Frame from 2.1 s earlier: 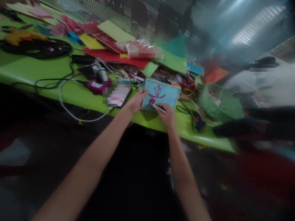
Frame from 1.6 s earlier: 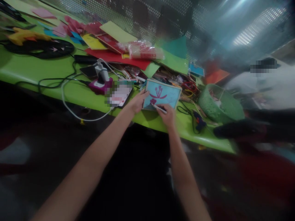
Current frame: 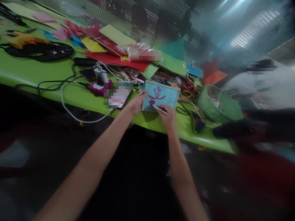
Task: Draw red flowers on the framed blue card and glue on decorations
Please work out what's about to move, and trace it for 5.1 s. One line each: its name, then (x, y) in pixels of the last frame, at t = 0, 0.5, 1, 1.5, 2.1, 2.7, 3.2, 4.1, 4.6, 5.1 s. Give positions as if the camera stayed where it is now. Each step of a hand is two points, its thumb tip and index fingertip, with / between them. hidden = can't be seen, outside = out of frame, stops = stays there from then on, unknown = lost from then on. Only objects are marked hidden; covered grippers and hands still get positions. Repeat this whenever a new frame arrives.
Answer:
white marker pen: (159, 109) (159, 110) (159, 110) (159, 110) (159, 110) (160, 110) (159, 110) (162, 108) (166, 108) (165, 111)
right hand: (158, 108)/(156, 108) (157, 109)/(155, 108) (157, 108)/(155, 108) (157, 108)/(155, 107) (157, 109)/(155, 108) (157, 109)/(156, 108) (157, 109)/(155, 108) (161, 107)/(160, 106) (164, 107)/(163, 105) (163, 111)/(163, 108)

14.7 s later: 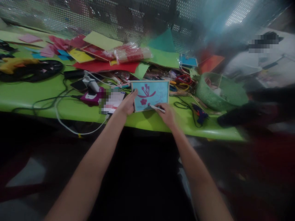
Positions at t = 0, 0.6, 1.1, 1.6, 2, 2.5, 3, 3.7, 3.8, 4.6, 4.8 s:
white marker pen: (157, 108) (159, 108) (157, 108) (159, 108) (152, 110) (150, 109) stops
right hand: (155, 108)/(153, 107) (157, 107)/(155, 107) (154, 108)/(153, 107) (157, 107)/(156, 106) (148, 110)/(147, 108) (147, 110)/(146, 109) stops

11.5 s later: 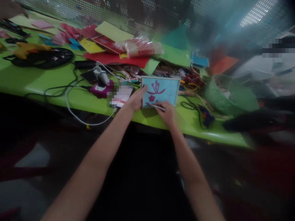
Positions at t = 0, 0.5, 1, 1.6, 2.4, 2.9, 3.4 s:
framed blue card with red flowers: (160, 93) (160, 93) (158, 90) (155, 89) (155, 97) (155, 97) (156, 94)
white marker pen: (157, 107) (160, 107) (180, 91) (176, 88) (173, 95) (174, 98) (173, 100)
left hand: (147, 83)/(153, 87) (147, 83)/(153, 87) (148, 84)/(150, 85) (143, 85)/(144, 87) (140, 88)/(138, 83) (142, 91)/(140, 84) (144, 100)/(147, 81)
right hand: (156, 107)/(153, 106) (158, 106)/(155, 105) (181, 92)/(178, 93) (176, 86)/(174, 89) (172, 95)/(170, 97) (172, 98)/(171, 100) (171, 100)/(171, 102)

